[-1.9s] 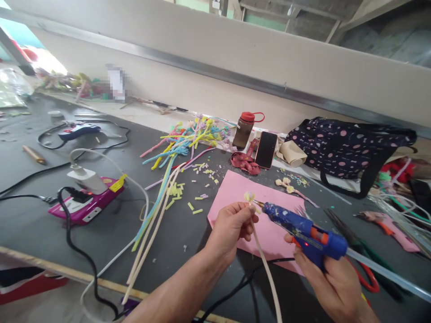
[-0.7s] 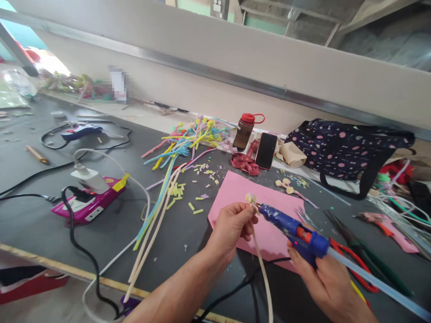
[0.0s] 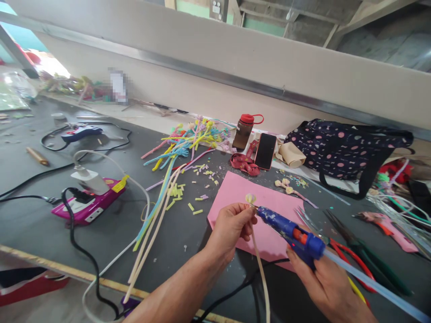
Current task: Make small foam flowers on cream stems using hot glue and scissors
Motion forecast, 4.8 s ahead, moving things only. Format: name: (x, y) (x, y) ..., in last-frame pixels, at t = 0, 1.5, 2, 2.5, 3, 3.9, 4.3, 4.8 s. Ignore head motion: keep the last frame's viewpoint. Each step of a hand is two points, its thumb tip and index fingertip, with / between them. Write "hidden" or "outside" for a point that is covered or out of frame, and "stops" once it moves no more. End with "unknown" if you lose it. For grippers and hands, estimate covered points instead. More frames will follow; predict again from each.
blue hot glue gun: (294, 235) (272, 213) stops
small foam flower on a cream stem: (258, 253) (254, 251) (253, 253) (254, 255) (249, 256) (239, 265) (236, 267) (236, 270)
left hand: (257, 208)/(254, 218) (258, 210)/(258, 222) (264, 217)/(261, 233) (263, 218)/(261, 233) (266, 220)/(262, 236) (275, 242)/(266, 249) (273, 244)/(265, 251) (274, 245)/(269, 252)
right hand: (293, 261)/(290, 239) (273, 225)/(272, 222) (269, 228)/(268, 227) (275, 225)/(268, 222) (285, 218)/(281, 220) (285, 227)/(282, 234) (282, 228)/(282, 237) (282, 230)/(281, 240)

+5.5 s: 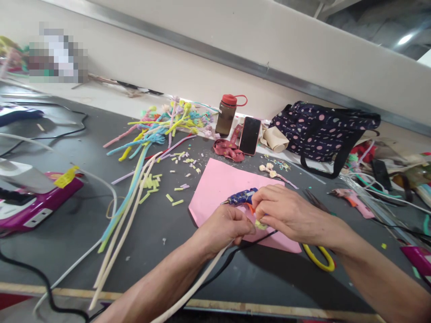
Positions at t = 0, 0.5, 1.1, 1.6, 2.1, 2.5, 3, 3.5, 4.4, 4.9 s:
small foam flower on a cream stem: (215, 260) (216, 259) (209, 260) (209, 260) (216, 252) (241, 243) (248, 242) (250, 246) (253, 246) (258, 246)
left hand: (255, 230)/(249, 239) (256, 229)/(252, 238) (256, 226)/(248, 236) (255, 226)/(252, 234) (249, 203)/(248, 211) (237, 196)/(239, 196) (244, 203)/(242, 189) (239, 198)/(231, 178) (237, 196)/(233, 179) (240, 200)/(240, 195)
right hand: (262, 215)/(261, 225) (262, 215)/(261, 224) (269, 216)/(253, 213) (266, 217)/(256, 221) (272, 192)/(264, 186) (241, 201)/(234, 200) (238, 205)/(238, 215) (235, 212)/(239, 221) (235, 212)/(237, 221) (241, 209)/(246, 219)

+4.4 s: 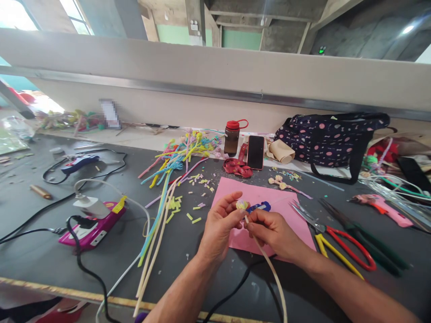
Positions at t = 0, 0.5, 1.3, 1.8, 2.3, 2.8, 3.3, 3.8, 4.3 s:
left hand: (246, 209)/(241, 194) (249, 213)/(249, 208) (248, 212)/(250, 214) (248, 210)/(250, 214) (247, 209)/(248, 214) (252, 215)/(253, 215) stops
right hand: (246, 224)/(249, 233) (251, 220)/(256, 230) (250, 220)/(251, 229) (249, 223)/(252, 232) (256, 213)/(255, 213) (259, 215)/(256, 216) (256, 215)/(255, 217) stops

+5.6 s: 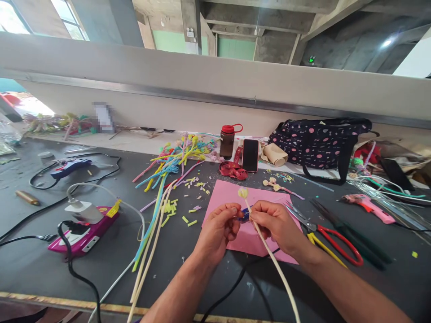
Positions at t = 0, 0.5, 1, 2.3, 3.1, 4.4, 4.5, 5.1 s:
small foam flower on a cream stem: (269, 250) (265, 247) (263, 250) (258, 252) (241, 258) (269, 252) (268, 249) (265, 243)
scissors with red and yellow handles: (317, 232) (317, 232) (317, 232) (340, 235) (283, 203) (281, 237) (277, 236) (258, 229)
left hand: (240, 210)/(241, 209) (240, 207)/(244, 213) (246, 211)/(246, 216) (246, 213)/(250, 217) (257, 230)/(260, 240) (258, 224)/(256, 225) (255, 220)/(251, 223) (252, 222)/(249, 217)
right hand: (251, 215)/(255, 225) (251, 217)/(256, 227) (254, 222)/(252, 228) (340, 250)/(329, 235) (273, 214)/(271, 197) (275, 252)/(277, 218) (271, 254)/(273, 217) (255, 245)/(256, 210)

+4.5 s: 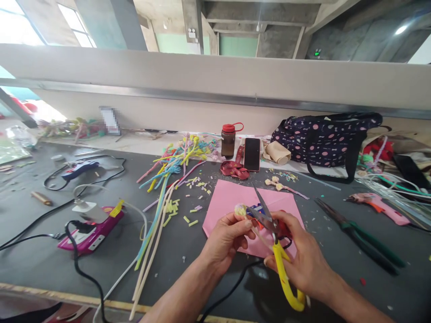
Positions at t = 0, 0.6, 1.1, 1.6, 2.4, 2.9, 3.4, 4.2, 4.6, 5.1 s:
small foam flower on a cream stem: (267, 251) (264, 245) (266, 245) (266, 242) (266, 243) (265, 242) (266, 242) (264, 241) stops
scissors with red and yellow handles: (276, 238) (256, 229) (258, 229) (259, 227) (258, 227) (258, 227) (258, 226) (264, 227) stops
right hand: (270, 256)/(272, 217) (254, 246)/(255, 210) (255, 243)/(253, 210) (257, 243)/(254, 210) (257, 242)/(254, 209) (259, 239)/(254, 210) (259, 237)/(255, 209) (262, 241)/(258, 212) (265, 244)/(261, 214) (267, 242)/(261, 214)

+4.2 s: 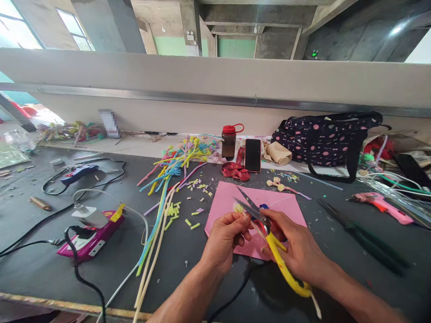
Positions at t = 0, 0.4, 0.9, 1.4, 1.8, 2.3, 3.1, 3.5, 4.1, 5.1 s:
small foam flower on a cream stem: (268, 244) (266, 248) (266, 245) (266, 245) (266, 245) (265, 245) (265, 245) (262, 254) (257, 259) (259, 262)
scissors with red and yellow handles: (268, 230) (270, 233) (268, 233) (269, 233) (269, 233) (268, 233) (269, 235) (282, 232) (321, 225) (326, 230)
left hand: (250, 218)/(249, 224) (254, 223)/(252, 228) (254, 226)/(255, 228) (254, 227)/(255, 229) (254, 225)/(255, 228) (253, 225)/(254, 229) (253, 225)/(253, 226) (253, 221)/(253, 227) stops
right hand: (266, 244)/(261, 214) (270, 246)/(265, 216) (271, 245)/(265, 216) (271, 243)/(264, 216) (271, 244)/(265, 216) (270, 245)/(265, 217) (270, 245)/(265, 218) (276, 242)/(272, 214) (325, 231)/(323, 211) (253, 231)/(252, 234)

